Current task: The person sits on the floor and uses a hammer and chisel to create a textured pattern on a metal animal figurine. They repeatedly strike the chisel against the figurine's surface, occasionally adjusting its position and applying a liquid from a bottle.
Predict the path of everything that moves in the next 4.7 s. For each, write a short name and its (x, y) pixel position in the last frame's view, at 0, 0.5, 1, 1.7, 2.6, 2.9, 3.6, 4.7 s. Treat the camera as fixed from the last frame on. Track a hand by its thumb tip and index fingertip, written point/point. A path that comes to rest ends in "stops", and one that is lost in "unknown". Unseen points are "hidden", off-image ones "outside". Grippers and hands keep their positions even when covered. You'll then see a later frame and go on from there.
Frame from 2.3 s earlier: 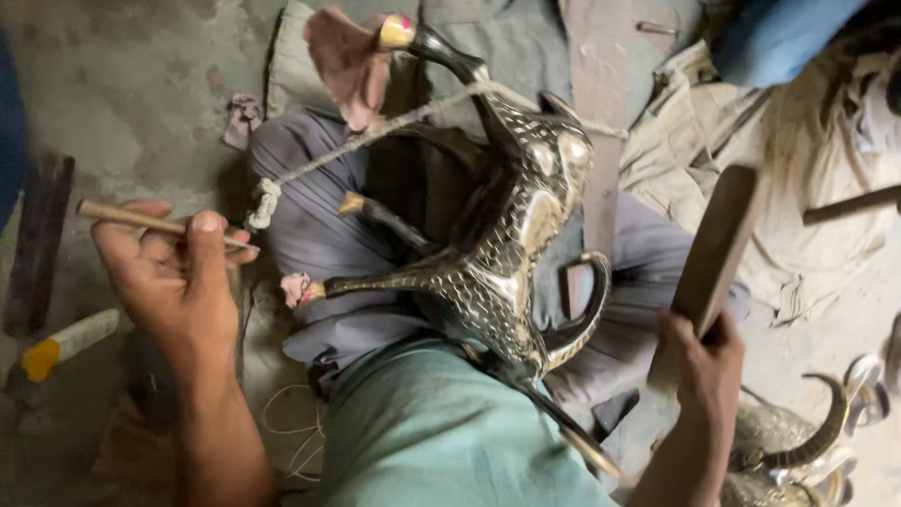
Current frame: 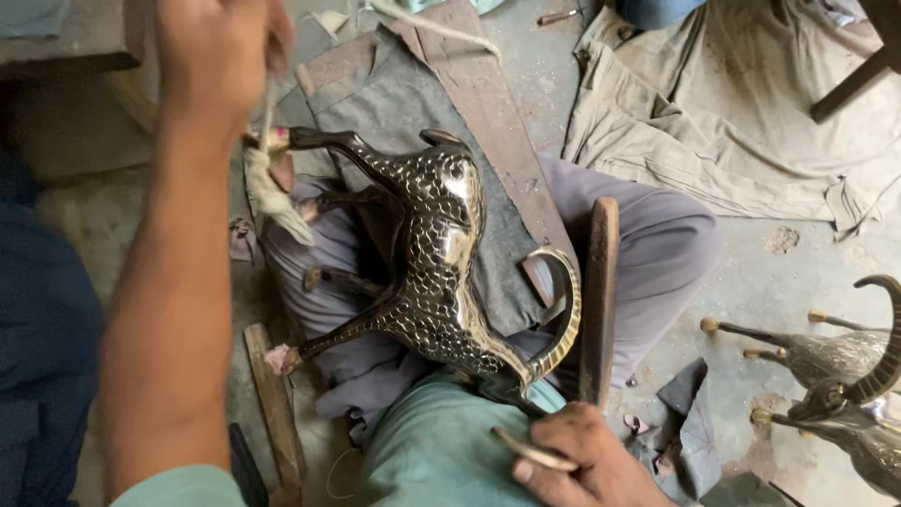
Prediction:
dark engraved metal ibex figurine: (439, 253) (468, 173) (440, 189) (440, 189) (440, 189) (440, 189) (393, 215) (403, 191)
knotted pale rope: (270, 162) (299, 164) hidden hidden (356, 141) stops
small reddish sharpening stone: (541, 279) (541, 279) (541, 279) (541, 279) (541, 279) (541, 279) (556, 261) (565, 278)
left hand: outside/(287, 7) (188, 242)/(176, 245) (360, 359)/(352, 362) (346, 314)/(336, 320) (277, 354)/(269, 366) (359, 334)/(327, 316) (394, 487)/(402, 489) (187, 368)/(204, 352)
right hand: (525, 467)/(561, 473) (628, 325)/(599, 339) (774, 311)/(754, 273) (584, 305)/(580, 301) (723, 304)/(737, 290) (586, 329)/(629, 295) (546, 317)/(584, 275) (580, 255)/(605, 248)

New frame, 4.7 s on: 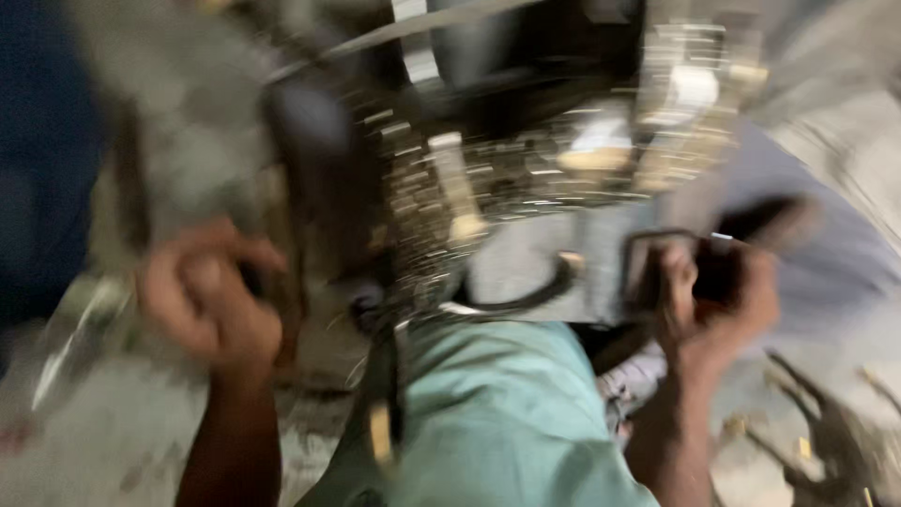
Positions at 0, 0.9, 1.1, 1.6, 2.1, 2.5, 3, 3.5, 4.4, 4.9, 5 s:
white bottle with yellow cap: hidden hidden (249, 252) (631, 314) (639, 331) (552, 348) (528, 340) (509, 347) (146, 186) (248, 211) (253, 217)
left hand: (196, 256)/(217, 226) (227, 211)/(201, 181) (339, 340)/(344, 277) (430, 291)/(440, 217) (485, 329)/(499, 268) (525, 411)/(601, 335) (501, 388)/(558, 325) (483, 396)/(531, 339) (146, 181)/(62, 110) (258, 169)/(237, 138) (267, 166)/(248, 136)
right hand: (678, 238)/(711, 241) (721, 340)/(765, 345) (482, 382)/(551, 381) (611, 366)/(678, 315) (593, 336)/(687, 337) (544, 300)/(608, 317) (525, 309)/(586, 318) (520, 323)/(550, 332) (553, 335)/(661, 300) (635, 301)/(660, 278) (628, 302)/(653, 268)

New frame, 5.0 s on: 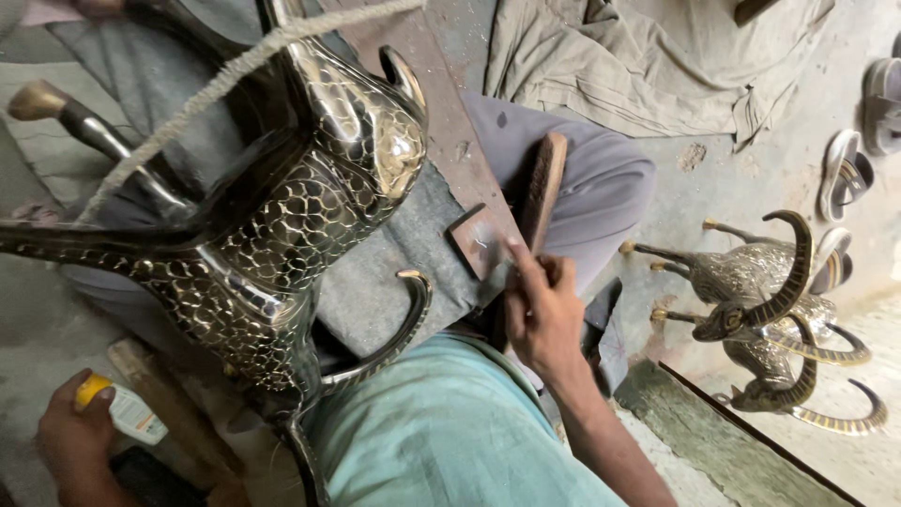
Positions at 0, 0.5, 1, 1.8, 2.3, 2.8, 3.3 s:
white bottle with yellow cap: (124, 410) (120, 380) (120, 380) (120, 380) (120, 380) hidden hidden
left hand: (114, 351)/(76, 332) (212, 289)/(204, 231) (458, 235)/(465, 218) (484, 233)/(485, 224) (477, 242)/(484, 229) (499, 257)/(500, 241) (499, 256)/(503, 228)
right hand: (516, 283)/(513, 245) (522, 303)/(489, 250) (534, 305)/(491, 247) (546, 310)/(506, 246) (540, 300)/(540, 276) (541, 318)/(528, 289) (546, 303)/(536, 283)

